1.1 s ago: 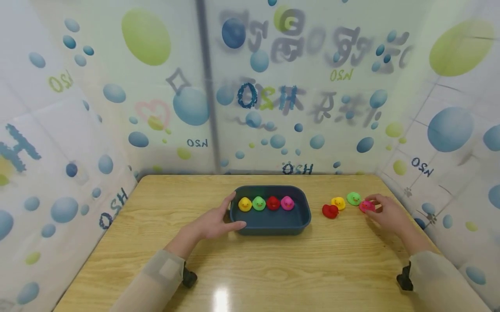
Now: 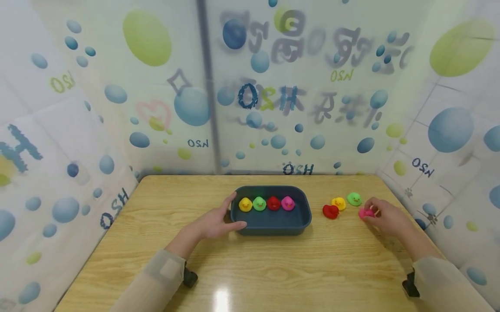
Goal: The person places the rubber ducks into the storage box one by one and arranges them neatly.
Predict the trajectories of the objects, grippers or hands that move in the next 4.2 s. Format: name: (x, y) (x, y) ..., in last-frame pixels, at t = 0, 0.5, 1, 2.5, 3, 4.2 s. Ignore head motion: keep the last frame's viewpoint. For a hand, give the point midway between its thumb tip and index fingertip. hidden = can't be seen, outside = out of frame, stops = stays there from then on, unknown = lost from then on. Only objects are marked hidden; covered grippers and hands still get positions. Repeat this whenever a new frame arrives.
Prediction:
pink rubber duck: (366, 213) (351, 211) (321, 206) (250, 214) (249, 217) (248, 217)
right hand: (361, 215) (346, 211) (318, 207) (245, 214) stops

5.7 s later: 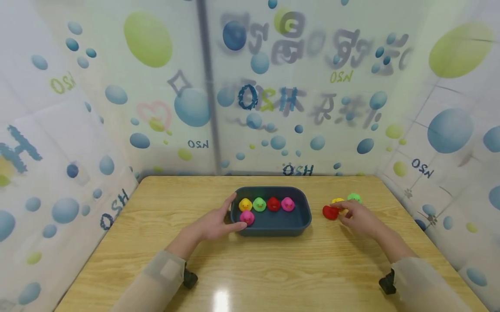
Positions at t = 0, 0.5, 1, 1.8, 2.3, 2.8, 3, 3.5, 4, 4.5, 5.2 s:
red rubber duck: (330, 212) (328, 219) (328, 222) (309, 206) (284, 210) (269, 211) (264, 212) (263, 217) stops
right hand: (331, 213) (328, 221) (326, 224) (308, 208) (282, 212) (264, 212) (260, 213) stops

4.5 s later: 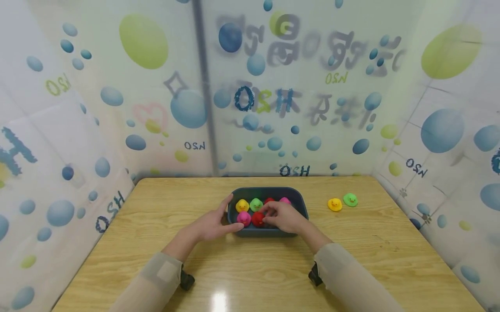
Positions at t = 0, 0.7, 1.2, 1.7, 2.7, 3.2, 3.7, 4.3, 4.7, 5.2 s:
green rubber duck: (350, 200) (350, 200) (350, 200) (350, 200) (350, 200) (350, 200) (350, 200) (351, 204) (353, 210) (351, 216)
right hand: (257, 217) (256, 217) (256, 218) (257, 216) (311, 192) (346, 195) (349, 201) (350, 206) (350, 210) (347, 215)

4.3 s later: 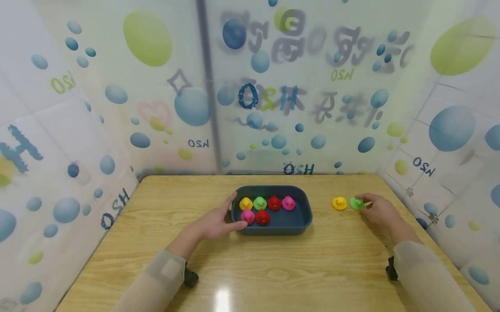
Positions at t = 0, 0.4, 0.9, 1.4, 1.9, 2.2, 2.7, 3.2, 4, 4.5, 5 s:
green rubber duck: (356, 204) (358, 209) (356, 216) (330, 207) (300, 206) (288, 207) (280, 212) (279, 216) stops
right hand: (355, 205) (355, 210) (352, 215) (328, 207) (297, 206) (285, 208) (276, 212) stops

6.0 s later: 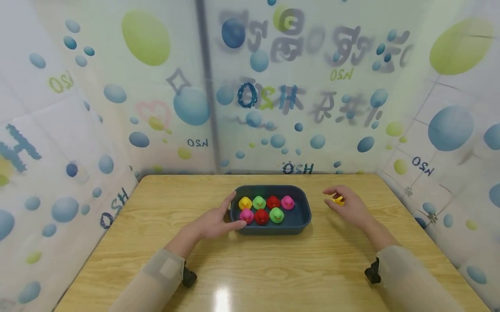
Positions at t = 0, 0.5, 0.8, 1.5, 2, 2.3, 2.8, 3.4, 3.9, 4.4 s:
yellow rubber duck: (338, 201) (338, 201) (338, 203) (335, 210) (329, 216) (325, 219) (326, 203) (305, 204) (294, 209) (291, 213)
right hand: (321, 197) (335, 198) (334, 203) (332, 211) (326, 218) (321, 218) (321, 203) (301, 204) (289, 210) (288, 214)

